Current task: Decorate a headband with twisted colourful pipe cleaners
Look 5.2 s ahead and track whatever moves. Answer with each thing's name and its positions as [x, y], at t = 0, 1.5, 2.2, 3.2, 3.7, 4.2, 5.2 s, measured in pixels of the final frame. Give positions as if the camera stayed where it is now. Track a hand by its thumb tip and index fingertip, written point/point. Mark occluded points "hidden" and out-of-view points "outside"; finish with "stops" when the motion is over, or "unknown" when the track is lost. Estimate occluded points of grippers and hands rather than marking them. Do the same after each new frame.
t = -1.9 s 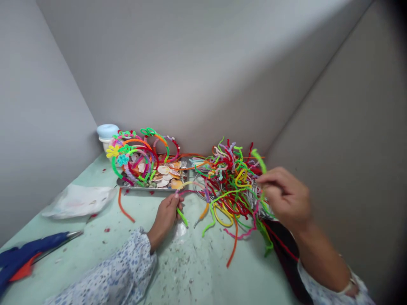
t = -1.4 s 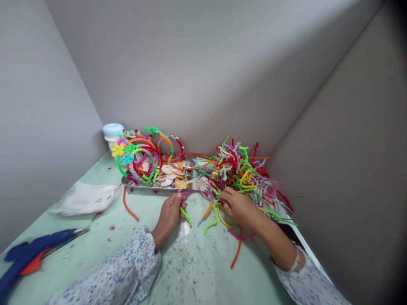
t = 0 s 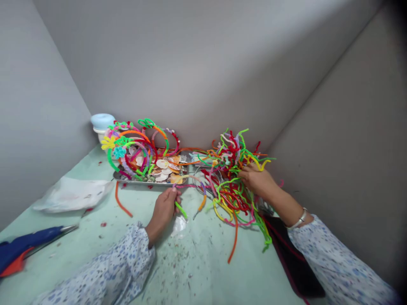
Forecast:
long lime green pipe cleaner: [244, 148] hidden [255, 153] [263, 153] [263, 143] [307, 120] [232, 190]
left hand: [178, 188]/[181, 195] [178, 189]/[182, 195] [179, 188]/[182, 195] [180, 188]/[183, 196] [181, 188]/[183, 195] [180, 188]/[183, 196] [182, 197]/[176, 186]

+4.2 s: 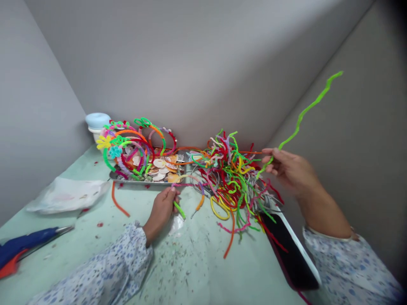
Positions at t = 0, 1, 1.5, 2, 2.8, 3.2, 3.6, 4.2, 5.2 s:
long lime green pipe cleaner: [300, 120] [228, 188] [237, 198] [234, 194] [238, 194] [236, 195] [232, 192] [226, 184] [223, 181]
left hand: [176, 187]/[180, 194] [179, 196]/[173, 185] [207, 233]/[207, 236] [207, 228]/[209, 228] [203, 222]/[201, 234] [204, 223]/[205, 229] [204, 224]/[203, 236] [204, 223]/[205, 229] [202, 221]/[202, 227]
right hand: [272, 150]/[262, 153] [212, 204]/[206, 210] [222, 207]/[214, 210] [215, 208]/[212, 212] [216, 209]/[213, 212] [209, 214]/[208, 221] [208, 214]/[211, 223] [208, 210]/[208, 220] [265, 195]/[255, 191]

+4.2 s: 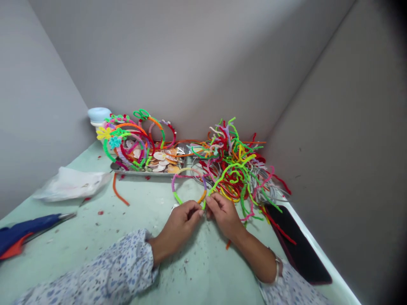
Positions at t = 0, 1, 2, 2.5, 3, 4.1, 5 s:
long lime green pipe cleaner: [225, 171] [222, 168] [223, 166] [228, 162] [230, 164] [234, 171] [248, 179]
right hand: [207, 198]/[207, 209] [269, 183]/[258, 180] [238, 191]/[233, 191] [204, 197]/[206, 206] [207, 197]/[208, 205] [206, 199]/[210, 208] [224, 193]/[218, 197]

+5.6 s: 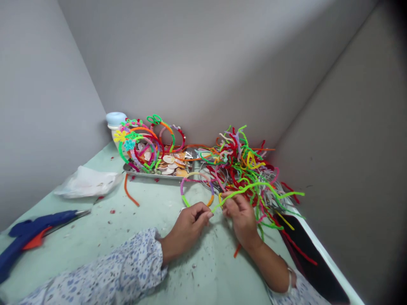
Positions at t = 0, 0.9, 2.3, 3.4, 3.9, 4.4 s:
multicoloured wrapped headband: [197, 173] [197, 173] [206, 166] [206, 162] stops
long lime green pipe cleaner: [258, 185] [259, 195] [260, 199] [264, 212] [266, 210] [268, 209]
left hand: [210, 213]/[210, 221] [208, 211]/[207, 221] [195, 188]/[192, 187] [210, 207]/[208, 208] [208, 207]/[208, 200] [207, 207]/[209, 202]
right hand: [227, 198]/[222, 196] [216, 208]/[215, 214] [224, 197]/[221, 200] [216, 204]/[213, 204] stops

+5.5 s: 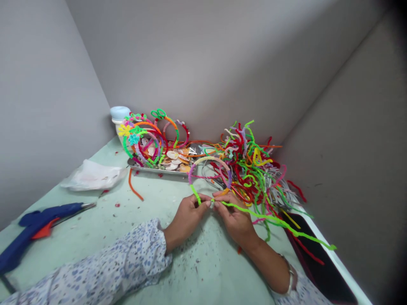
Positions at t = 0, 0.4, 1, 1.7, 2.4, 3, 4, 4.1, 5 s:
multicoloured wrapped headband: [211, 159] [212, 160] [216, 167] [224, 180] [223, 183] [222, 189] stops
long lime green pipe cleaner: [275, 220] [275, 233] [260, 247] [254, 258] [244, 259] [240, 267] [223, 263] [223, 263] [233, 254]
left hand: [212, 201]/[215, 202] [211, 200]/[212, 203] [208, 197]/[209, 203] [210, 196]/[206, 208] [207, 190]/[202, 202] [211, 194]/[211, 199] [215, 201]/[213, 207] [214, 201]/[213, 207] [223, 199]/[222, 200]
right hand: [217, 203]/[214, 202] [216, 205]/[213, 203] [214, 208]/[209, 202] [217, 208]/[208, 202] [221, 208]/[214, 201] [220, 203]/[218, 199] [220, 206]/[213, 196] [220, 206]/[213, 196] [226, 197]/[220, 196]

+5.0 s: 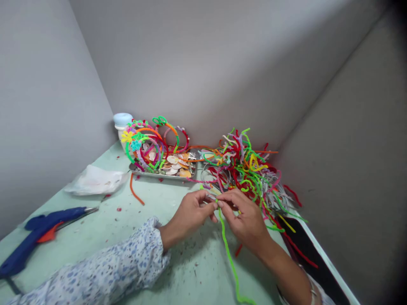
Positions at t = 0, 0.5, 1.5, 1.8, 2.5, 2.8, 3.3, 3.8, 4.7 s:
multicoloured wrapped headband: [216, 195] [222, 193] [225, 206] [225, 208] [225, 209] [225, 208] [224, 208] [220, 218] [219, 232]
long lime green pipe cleaner: [229, 257] [228, 239] [191, 256] [190, 254] [191, 253] [192, 253] [186, 253] [190, 257] [192, 261]
left hand: [220, 204]/[219, 205] [224, 188]/[221, 190] [218, 203]/[220, 202] [217, 199]/[219, 203] [221, 197]/[222, 196] [220, 197]/[221, 197] [222, 193]/[220, 200] [222, 192]/[222, 199] [223, 194]/[220, 194]
right hand: [223, 202]/[217, 201] [225, 186]/[220, 185] [221, 199]/[220, 201] [222, 202]/[218, 205] [224, 194]/[220, 191] [226, 198]/[221, 193] [227, 197]/[222, 190] [228, 196]/[221, 191] [226, 194]/[222, 191]

